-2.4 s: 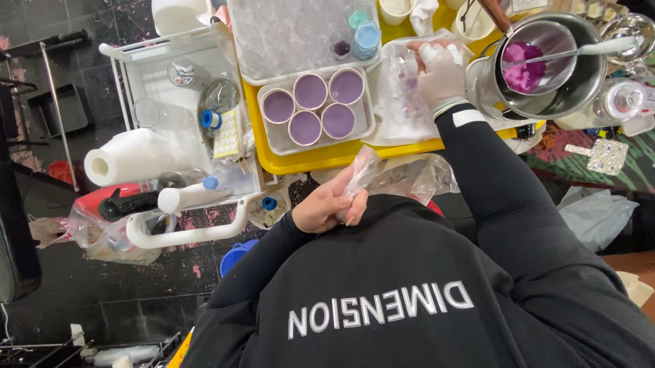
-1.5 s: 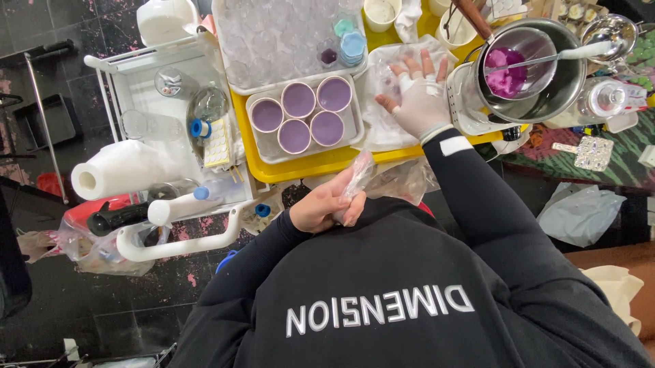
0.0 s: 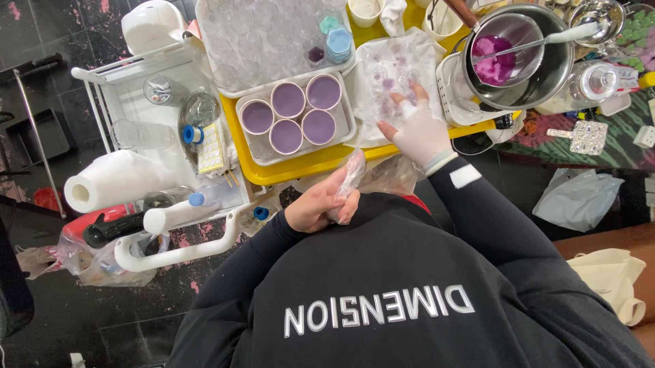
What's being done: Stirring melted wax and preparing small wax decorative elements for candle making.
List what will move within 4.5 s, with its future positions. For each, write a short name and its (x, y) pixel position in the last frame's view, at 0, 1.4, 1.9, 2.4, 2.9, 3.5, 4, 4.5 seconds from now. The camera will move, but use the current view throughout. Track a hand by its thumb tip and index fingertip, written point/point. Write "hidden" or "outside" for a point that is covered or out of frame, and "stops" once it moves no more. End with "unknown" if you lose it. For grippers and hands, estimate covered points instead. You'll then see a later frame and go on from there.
clear plastic bag: (366, 178) (388, 180) (467, 194) (596, 147) (602, 126) outside outside outside
left hand: (341, 196)/(366, 157) (345, 193)/(382, 172) (421, 212)/(443, 195) (516, 170)/(520, 146) (572, 147)/(567, 109) (542, 135)/(545, 113) (561, 131)/(563, 110) (592, 135)/(607, 113)
right hand: (381, 127)/(394, 94) (405, 192)/(426, 163) (479, 195)/(472, 176) (535, 202)/(541, 159) (574, 130)/(562, 118) (649, 59)/(651, 53) (598, 90)/(590, 89) outside/(654, 81)

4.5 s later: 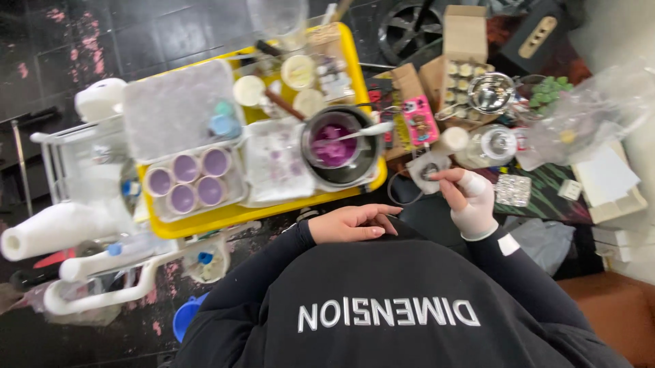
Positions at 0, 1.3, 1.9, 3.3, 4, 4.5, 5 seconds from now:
clear plastic cup: (278, 18) (278, 18) (278, 18) (28, 130) (53, 160) (66, 157) (62, 156)
left hand: (380, 234)/(399, 209) (213, 97)/(206, 88) (206, 96)/(191, 95) (167, 167)/(148, 163) (164, 198)/(150, 193) (173, 196)/(158, 190) (172, 193)/(158, 188)
right hand: (444, 181)/(436, 177) (311, 207)/(306, 202) (313, 204)/(308, 201) (262, 43)/(259, 41) (270, 60)/(267, 53) (268, 59)/(264, 45) (270, 56)/(261, 39)

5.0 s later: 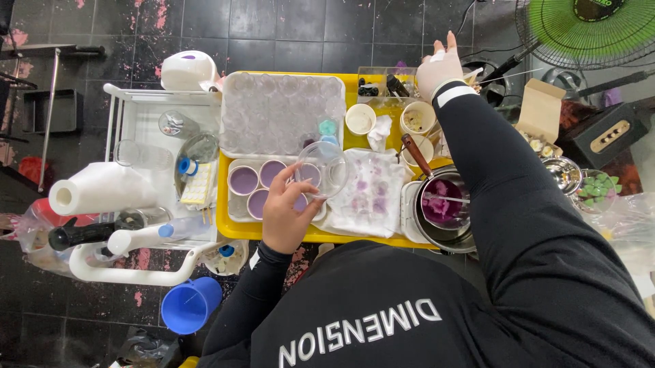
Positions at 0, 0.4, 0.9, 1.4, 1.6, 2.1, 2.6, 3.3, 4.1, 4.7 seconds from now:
clear plastic cup: (321, 170) (324, 169) (330, 171) (324, 174) (316, 172) (310, 175) (311, 171) (315, 182) (332, 178) (415, 89)
left hand: (322, 199)/(313, 190) (324, 199)/(315, 190) (327, 201)/(319, 191) (323, 204)/(315, 196) (317, 206)/(308, 197) (304, 211)/(296, 201) (297, 208)/(287, 198) (298, 215)/(291, 206) (314, 212)/(308, 202) (403, 118)/(392, 110)
right hand: (428, 86)/(426, 66) (426, 87)/(428, 76) (433, 89)/(431, 86) (435, 86)/(436, 82) (438, 87)/(438, 81) (452, 91)/(458, 85) (397, 210)/(403, 207) (386, 244)/(391, 241) (391, 243)/(397, 240) (403, 280)/(398, 259)

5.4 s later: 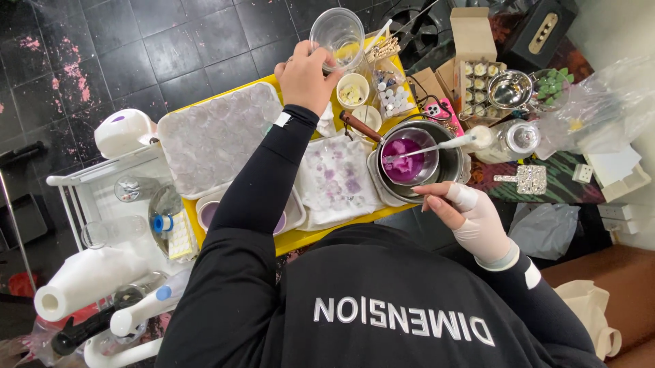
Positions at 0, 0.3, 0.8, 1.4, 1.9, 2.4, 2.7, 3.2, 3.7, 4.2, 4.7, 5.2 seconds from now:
clear plastic cup: (338, 39) (339, 29) (342, 19) (330, 46) (338, 48) (344, 21) (351, 22) (350, 24) (349, 45) stops
crumpled white tissue: (326, 122) (326, 122) (326, 122) (326, 122) (326, 122) (326, 122) (326, 122) (326, 122) (321, 108) (311, 116) (342, 187) (333, 186)
left hand: (341, 74)/(330, 67) (344, 62)/(331, 56) (348, 51)/(332, 46) (335, 83)/(327, 56) (334, 74)/(326, 57) (333, 50)/(346, 43) (340, 56)/(352, 46) (349, 60)/(355, 42) (328, 117)/(318, 107) (303, 121)/(295, 112) (323, 186)/(321, 171) (319, 202)/(309, 196)
right hand: (430, 201)/(418, 192) (423, 197)/(412, 188) (428, 197)/(416, 187) (428, 194)/(416, 185) (417, 196)/(406, 188) (419, 196)/(407, 187) (419, 196)/(408, 187) (418, 195)/(408, 186) (420, 194)/(409, 184) (407, 187)/(396, 180) (337, 194)/(332, 149) (382, 196)/(358, 206)

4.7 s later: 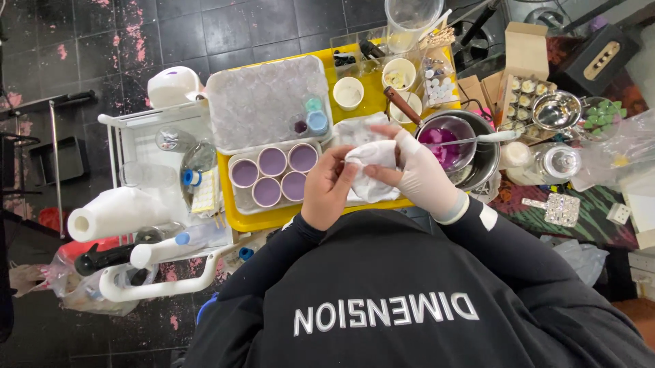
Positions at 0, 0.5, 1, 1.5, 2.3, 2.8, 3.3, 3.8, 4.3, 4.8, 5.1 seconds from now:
crumpled white tissue: (372, 169) (368, 165) (439, 206) (455, 211) (419, 183) (390, 186) (386, 199) (408, 208) (408, 196) (405, 197) (394, 200)
small translucent wax mold: hidden hidden hidden hidden (380, 180) (366, 180) (375, 184) (383, 187) (390, 189) (382, 190) (375, 186)
left hand: (355, 164)/(355, 150) (349, 178)/(343, 167) (384, 201)/(388, 187) (341, 143)/(341, 136) (383, 189)/(380, 170) (374, 193)/(363, 168) (385, 220)/(383, 149) (386, 200)/(398, 164) (385, 203)/(372, 170) (380, 203)/(361, 174) (371, 195)/(358, 163)
right hand: (368, 173)/(370, 130) (413, 180)/(385, 189) (445, 206)/(438, 202) (460, 209)/(450, 205) (413, 188)/(412, 159) (389, 198)/(379, 191) (392, 217)/(380, 201) (393, 214)/(392, 205) (396, 204)/(392, 175) (408, 188)/(395, 157) (400, 209)/(372, 195)

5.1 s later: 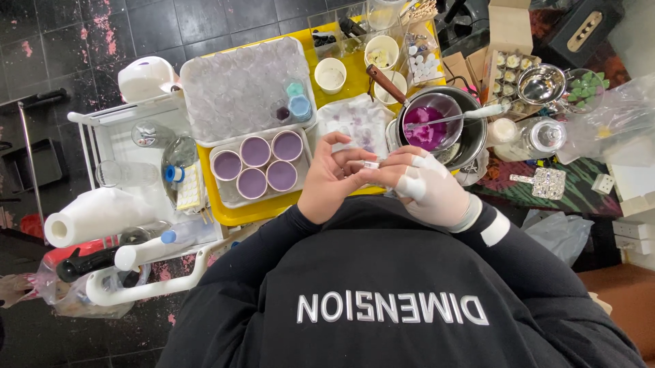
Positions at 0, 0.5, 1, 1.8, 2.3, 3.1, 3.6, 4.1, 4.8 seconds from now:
crumpled white tissue: (389, 176) (380, 172) (393, 165) (396, 168) (413, 149) (374, 175) (383, 189) (367, 170) (389, 155)
small translucent wax mold: (368, 165) (361, 162) (365, 164) (374, 171) (358, 153) (356, 167) (360, 181) (350, 170) (356, 167)
left hand: (364, 174)/(350, 142) (356, 168)/(343, 136) (363, 177)/(344, 142) (373, 179)/(374, 162) (353, 159)/(361, 140) (360, 178)/(355, 155) (361, 189)/(358, 171) (343, 163)/(351, 160) (356, 183)/(344, 168)
right hand: (395, 186)/(366, 173) (385, 184)/(364, 169) (398, 154)/(388, 130) (387, 170)/(377, 131) (400, 158)/(426, 119) (372, 175)/(370, 134) (378, 189)/(363, 140) (369, 193)/(346, 182) (402, 143)/(397, 118)

